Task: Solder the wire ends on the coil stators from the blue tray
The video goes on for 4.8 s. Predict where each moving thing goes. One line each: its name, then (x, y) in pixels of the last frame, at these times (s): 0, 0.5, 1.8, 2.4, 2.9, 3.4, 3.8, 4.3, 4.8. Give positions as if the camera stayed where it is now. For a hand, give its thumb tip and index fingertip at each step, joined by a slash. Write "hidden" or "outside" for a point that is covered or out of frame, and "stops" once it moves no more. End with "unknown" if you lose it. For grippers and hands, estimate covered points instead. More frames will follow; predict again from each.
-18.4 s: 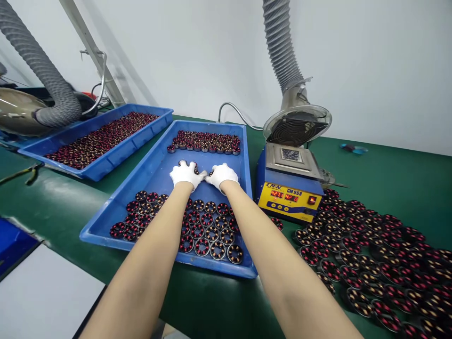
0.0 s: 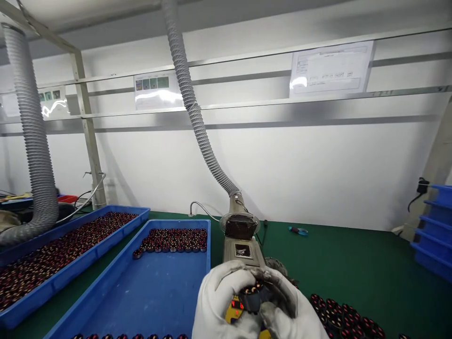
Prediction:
black coil stator with copper windings: (256, 296) (259, 322) (253, 334) (245, 304) (242, 302) (250, 294) (244, 302) (243, 304) (241, 301)
left hand: (234, 304)/(249, 277) (255, 319)/(255, 301) unknown
right hand: (257, 299)/(246, 273) (269, 289)/(265, 297) (261, 310)/(276, 313) (245, 286)/(230, 271) (243, 290)/(229, 277) (256, 282)/(238, 279) (241, 281)/(230, 281) (238, 281)/(224, 275) (236, 286)/(229, 274)

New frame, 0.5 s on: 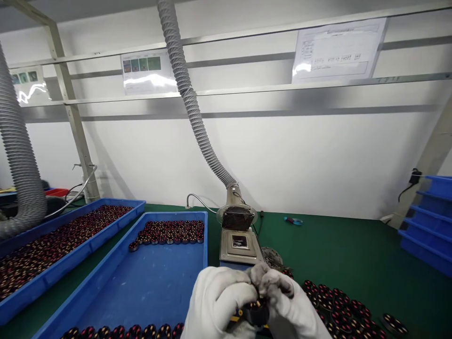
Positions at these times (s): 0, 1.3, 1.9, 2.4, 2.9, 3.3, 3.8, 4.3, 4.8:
black coil stator with copper windings: (256, 310) (250, 321) (242, 294) (240, 291) (247, 284) (242, 291) (241, 294) (238, 291) (243, 292)
right hand: (270, 285)/(265, 292) (262, 308)/(277, 309) (245, 282)/(229, 266) (242, 287)/(228, 272) (256, 277)/(237, 274) (240, 276)/(229, 276) (237, 277)/(222, 271) (235, 282)/(227, 269) (244, 288)/(233, 265)

